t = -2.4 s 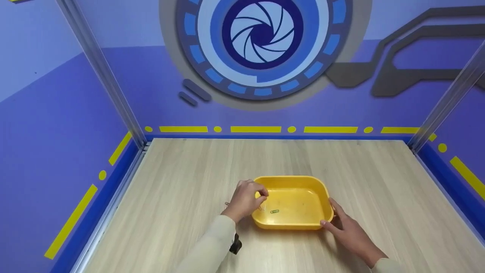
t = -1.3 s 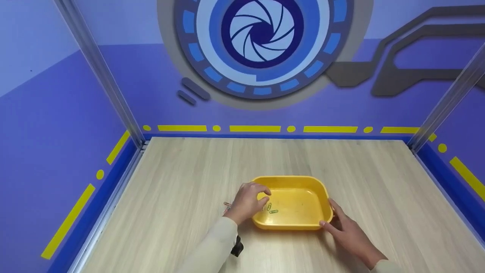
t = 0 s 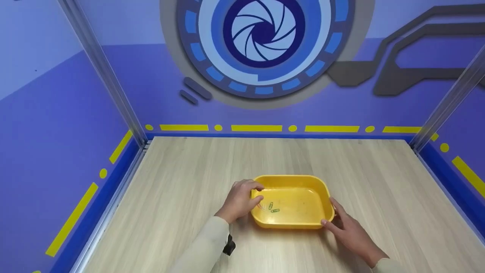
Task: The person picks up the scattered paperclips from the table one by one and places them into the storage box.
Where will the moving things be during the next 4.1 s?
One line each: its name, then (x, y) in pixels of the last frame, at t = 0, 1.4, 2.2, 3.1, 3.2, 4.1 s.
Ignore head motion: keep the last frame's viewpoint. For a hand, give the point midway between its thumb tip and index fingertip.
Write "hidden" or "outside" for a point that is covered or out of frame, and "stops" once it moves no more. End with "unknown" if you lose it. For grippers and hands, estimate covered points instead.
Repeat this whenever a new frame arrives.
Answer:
left hand: (266, 195) (252, 197) (246, 202) (237, 209) stops

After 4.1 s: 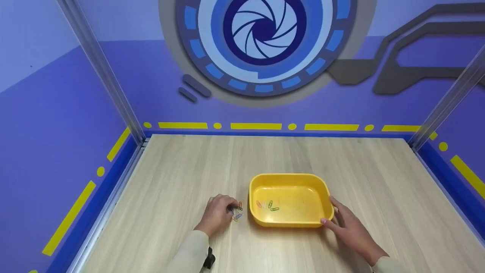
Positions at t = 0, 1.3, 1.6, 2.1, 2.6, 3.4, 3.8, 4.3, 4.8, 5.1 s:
lavender paperclip: hidden (236, 208) (236, 208) (239, 206) (241, 201) (252, 198) (258, 198) (260, 199) (261, 214) (261, 214)
left hand: (238, 211) (240, 210) (240, 210) (241, 207) (244, 202) (255, 199) (259, 200) stops

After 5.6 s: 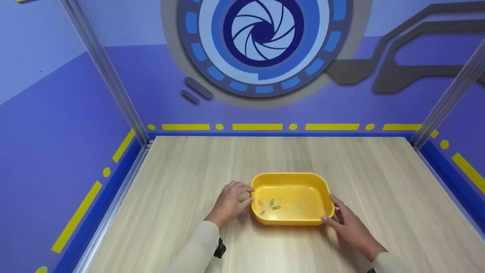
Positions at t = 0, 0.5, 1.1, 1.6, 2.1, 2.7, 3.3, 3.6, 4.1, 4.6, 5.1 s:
orange-pink paperclip: hidden hidden (234, 217) (234, 217) (234, 217) (234, 217) (238, 209) (242, 202) (250, 195) (259, 193) (261, 209)
left hand: (256, 197) (246, 197) (239, 203) (238, 212) (238, 214) (239, 218) (242, 211) (247, 203) (254, 197) (262, 194) (265, 197)

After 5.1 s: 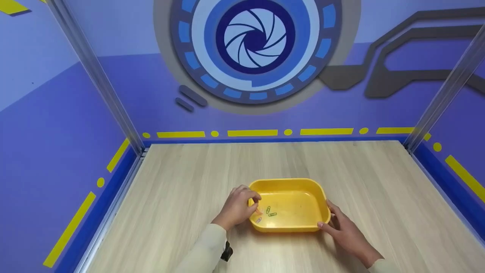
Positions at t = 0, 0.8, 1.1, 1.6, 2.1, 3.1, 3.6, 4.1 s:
left hand: (261, 204) (252, 205) (248, 207) (235, 211) (227, 213) (232, 212) stops

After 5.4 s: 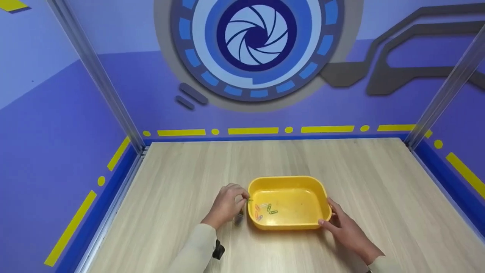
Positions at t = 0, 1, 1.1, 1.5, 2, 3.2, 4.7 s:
dark green paperclip: (249, 200) (256, 209) stops
left hand: (251, 200) (256, 199) (254, 198) (246, 200) (245, 204) (245, 216) (243, 217)

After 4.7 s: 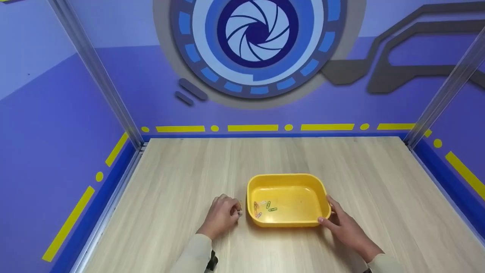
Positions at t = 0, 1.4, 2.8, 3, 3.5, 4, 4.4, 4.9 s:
white paperclip: (239, 212) (256, 203) (261, 208) stops
left hand: (242, 214) (257, 202) (257, 195) (253, 196) (244, 198) (236, 200) (232, 203) (232, 206)

